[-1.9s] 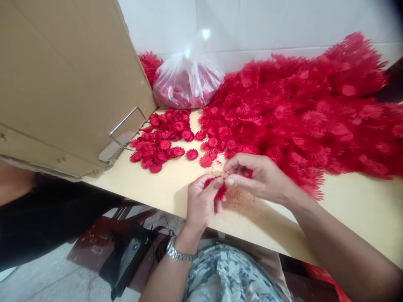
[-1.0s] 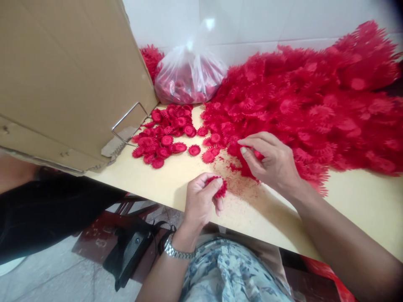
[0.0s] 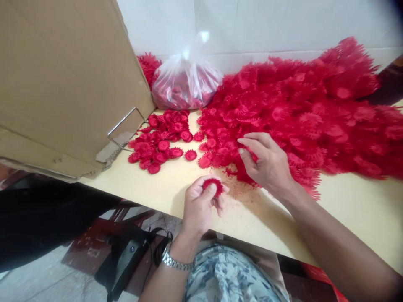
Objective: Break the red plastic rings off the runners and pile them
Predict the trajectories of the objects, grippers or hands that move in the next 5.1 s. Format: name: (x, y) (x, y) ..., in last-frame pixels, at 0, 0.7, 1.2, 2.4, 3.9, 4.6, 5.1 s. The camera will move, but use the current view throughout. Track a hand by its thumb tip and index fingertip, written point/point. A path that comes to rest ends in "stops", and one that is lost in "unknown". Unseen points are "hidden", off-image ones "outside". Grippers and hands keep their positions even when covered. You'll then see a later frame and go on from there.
stack of red fringed rings: (213, 188) (211, 197) (210, 193) (211, 196) (213, 196) stops
left hand: (220, 183)/(218, 181) (217, 180)/(216, 196) (217, 186)/(218, 183) (218, 188)/(217, 190) (221, 189)/(219, 189) (221, 188)/(220, 186) (209, 175)/(218, 188)
right hand: (242, 151)/(236, 145) (214, 194)/(218, 194) (242, 152)/(237, 146) (235, 158)/(230, 152) (236, 154)/(236, 142) (241, 150)/(242, 141) (220, 178)/(221, 182)

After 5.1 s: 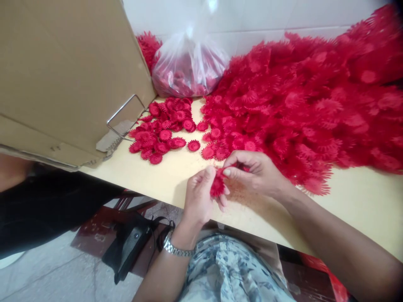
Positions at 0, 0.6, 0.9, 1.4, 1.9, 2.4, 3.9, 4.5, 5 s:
stack of red fringed rings: (217, 185) (217, 183) (216, 186) (215, 185) (211, 180) (209, 153) (222, 192) (220, 187) (221, 193)
left hand: (213, 166)/(222, 179) (223, 171)/(223, 181) (215, 169)/(223, 177) (220, 177)/(221, 176) (217, 170)/(219, 170) (223, 143)/(219, 149) (226, 170)/(225, 189) (226, 177)/(226, 183) (221, 169)/(224, 189)
right hand: (225, 169)/(226, 173) (223, 174)/(225, 177) (242, 148)/(248, 157) (242, 150)/(246, 154) (238, 153)/(257, 166) (254, 133)/(269, 147) (225, 182)/(228, 186) (248, 143)/(241, 138) (224, 180)/(230, 186)

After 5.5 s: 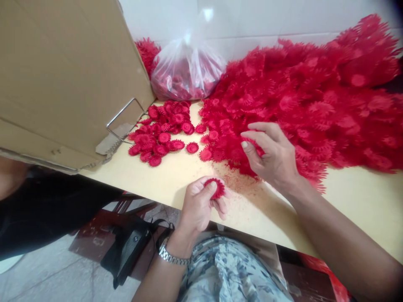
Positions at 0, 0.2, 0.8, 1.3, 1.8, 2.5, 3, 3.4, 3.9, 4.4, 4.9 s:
left hand: (222, 181)/(221, 185) (222, 179)/(220, 189) (211, 168)/(220, 188) (220, 176)/(216, 189) (216, 172)/(222, 178) (216, 169)/(220, 185) (219, 177)/(218, 180) (219, 174)/(219, 185) (216, 175)/(218, 185) (217, 178)/(215, 191) (215, 175)/(218, 191)
right hand: (246, 143)/(242, 137) (239, 154)/(233, 154) (235, 155)/(235, 162) (236, 155)/(230, 155) (247, 142)/(244, 138) (218, 179)/(224, 185) (252, 138)/(250, 131) (220, 180)/(221, 182) (244, 147)/(242, 152) (233, 159)/(227, 159) (220, 182)/(223, 186)

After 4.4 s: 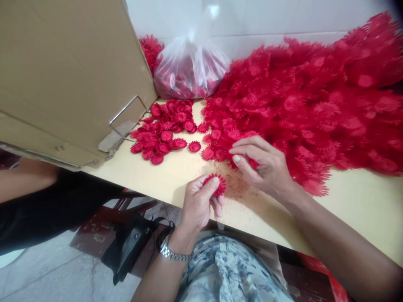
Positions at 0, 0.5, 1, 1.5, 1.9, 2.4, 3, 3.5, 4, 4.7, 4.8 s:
stack of red fringed rings: (216, 185) (220, 189) (220, 189) (219, 187) (216, 183) (212, 184) (218, 188) (217, 188) (216, 182) (224, 184) (227, 179)
left hand: (220, 177)/(217, 190) (217, 174)/(220, 190) (219, 174)/(221, 190) (217, 178)/(220, 191) (220, 179)/(220, 182) (218, 177)/(219, 182) (219, 172)/(212, 193) (215, 165)/(218, 186) (223, 176)/(224, 175) (227, 162)/(225, 180) (229, 162)/(228, 177)
right hand: (236, 158)/(231, 158) (222, 181)/(225, 185) (219, 187)/(224, 184) (235, 159)/(238, 166) (254, 140)/(249, 138) (252, 142)/(250, 147) (237, 159)/(236, 165) (251, 143)/(248, 146) (248, 145)/(241, 142) (224, 178)/(232, 180) (228, 170)/(236, 176)

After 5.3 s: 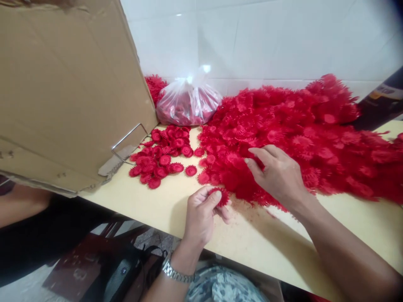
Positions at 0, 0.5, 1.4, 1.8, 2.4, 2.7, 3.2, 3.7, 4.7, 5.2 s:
stack of red fringed rings: (219, 197) (223, 203) (220, 200) (216, 199) (218, 207) (218, 203) (216, 204) (219, 209) (215, 206) (214, 204)
left hand: (223, 191)/(221, 195) (221, 187)/(220, 202) (221, 192)/(221, 201) (218, 192)/(216, 198) (214, 186)/(216, 205) (211, 187)/(216, 202) (219, 196)/(212, 208) (218, 194)/(218, 209) (215, 197)/(213, 206) (215, 194)/(208, 209)
right hand: (249, 159)/(248, 153) (221, 197)/(223, 201) (237, 174)/(236, 179) (242, 166)/(238, 160) (226, 186)/(228, 193) (247, 161)/(245, 155) (236, 174)/(232, 176) (218, 204)/(224, 207) (245, 164)/(242, 162) (245, 167)/(238, 164)

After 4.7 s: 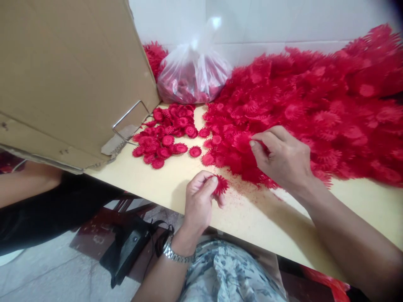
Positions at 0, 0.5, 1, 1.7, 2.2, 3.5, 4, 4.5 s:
stack of red fringed rings: (219, 185) (218, 183) (221, 189) (220, 187) (215, 186) (217, 183) (218, 179) (224, 173)
left hand: (219, 177)/(217, 185) (220, 174)/(211, 189) (220, 171)/(216, 192) (223, 180)/(220, 181) (216, 174)/(210, 189) (213, 179)/(216, 186) (214, 173)/(216, 182) (220, 176)/(223, 179)
right hand: (255, 143)/(251, 142) (255, 146)/(247, 142) (221, 184)/(228, 189) (261, 141)/(263, 146) (250, 148)/(248, 151) (258, 142)/(264, 148) (241, 161)/(241, 162) (223, 175)/(226, 185)

